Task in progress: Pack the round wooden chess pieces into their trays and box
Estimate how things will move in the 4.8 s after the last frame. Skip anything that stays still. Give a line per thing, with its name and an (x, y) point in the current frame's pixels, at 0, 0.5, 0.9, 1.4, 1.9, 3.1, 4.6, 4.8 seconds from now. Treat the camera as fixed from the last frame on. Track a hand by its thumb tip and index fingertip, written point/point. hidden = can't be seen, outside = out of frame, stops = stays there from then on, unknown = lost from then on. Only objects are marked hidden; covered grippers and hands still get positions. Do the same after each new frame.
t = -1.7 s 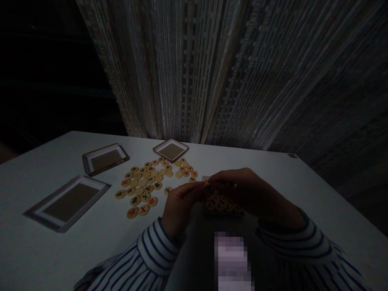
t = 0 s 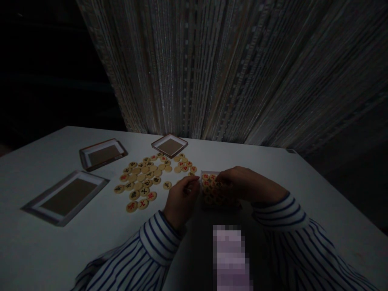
left hand: (199, 183)/(199, 179) (198, 183)/(200, 179) (197, 183)/(198, 179) (198, 183)/(199, 179) (198, 184)/(200, 180) (200, 186)/(201, 186) stops
right hand: (226, 189)/(221, 186) (222, 190)/(219, 189) (221, 189)/(220, 190) (223, 190)/(219, 191) (222, 190)/(218, 193) (221, 173)/(221, 175) (217, 174)/(221, 177) (217, 174)/(220, 177)

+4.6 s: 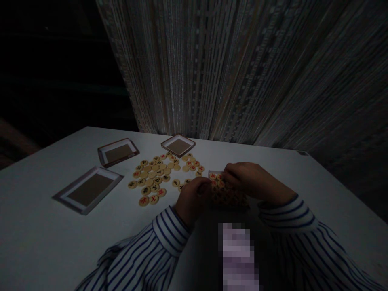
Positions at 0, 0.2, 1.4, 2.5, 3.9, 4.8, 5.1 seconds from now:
left hand: (209, 187)/(212, 184) (208, 186)/(211, 183) (204, 180)/(205, 179) (157, 177)/(155, 174) (158, 182)/(158, 181) (160, 175)/(159, 165) (164, 175)/(162, 164)
right hand: (225, 174)/(229, 177) (225, 174)/(227, 177) (224, 169)/(223, 171) (178, 171)/(180, 172) (178, 178)/(182, 180) (183, 174)/(184, 174) (184, 174)/(185, 175)

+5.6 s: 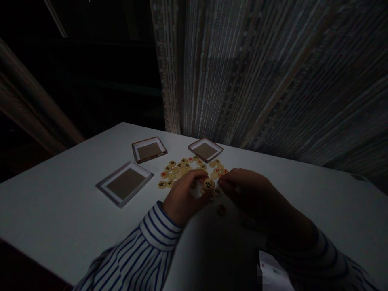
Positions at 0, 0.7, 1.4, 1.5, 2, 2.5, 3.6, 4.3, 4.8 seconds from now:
round wooden chess piece with black character: (209, 185) (214, 186) (215, 182) (214, 182) (214, 182) (215, 183) (244, 197) (272, 188) (260, 194)
left hand: (209, 189)/(206, 176) (214, 193)/(210, 178) (214, 185)/(212, 178) (215, 185)/(212, 178) (213, 183)/(210, 177) (213, 185)/(212, 177) (240, 199)/(237, 190) (273, 188)/(268, 183) (260, 191)/(256, 189)
right hand: (223, 184)/(224, 190) (222, 184)/(224, 193) (224, 184)/(226, 195) (224, 186)/(226, 196) (218, 191)/(213, 177) (217, 192)/(215, 179) (251, 209)/(242, 192) (275, 198)/(266, 183) (267, 202)/(259, 194)

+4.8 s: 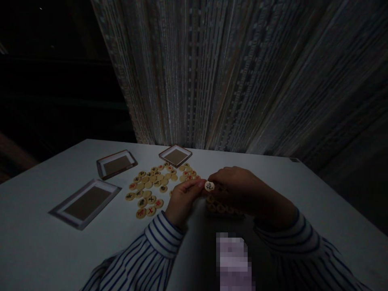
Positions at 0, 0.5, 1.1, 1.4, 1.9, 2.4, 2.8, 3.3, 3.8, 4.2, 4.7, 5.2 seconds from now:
round wooden chess piece with black character: (209, 186) (224, 189) hidden hidden hidden hidden hidden hidden hidden hidden hidden hidden
left hand: (206, 183)/(207, 182) (207, 190)/(208, 192) stops
right hand: (212, 191)/(210, 186) (230, 192)/(226, 189) (235, 197)/(232, 198) (235, 197)/(233, 200) (234, 199)/(233, 201) (234, 199)/(229, 199) (234, 199)/(229, 201) (233, 198)/(225, 199) (234, 199)/(226, 199) (234, 199)/(227, 200) (234, 199)/(229, 201) (230, 199)/(225, 199)

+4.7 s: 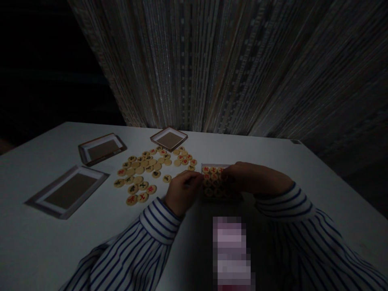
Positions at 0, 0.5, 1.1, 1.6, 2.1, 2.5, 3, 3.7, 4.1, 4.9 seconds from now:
left hand: (201, 177)/(203, 179) (201, 177)/(203, 179) (201, 176)/(203, 180) (199, 174)/(200, 176) (199, 175)/(200, 175) (200, 175)/(200, 175) (197, 175)/(199, 175) (204, 188)/(210, 184) (211, 195)/(211, 196) (216, 201)/(216, 194)
right hand: (233, 183)/(227, 184) (229, 183)/(223, 183) (225, 181)/(220, 181) (227, 161)/(221, 160) (230, 162)/(228, 164) (232, 159)/(229, 160) (261, 178)/(253, 175) (246, 188)/(240, 179) (236, 194)/(232, 183) (232, 201)/(227, 182)

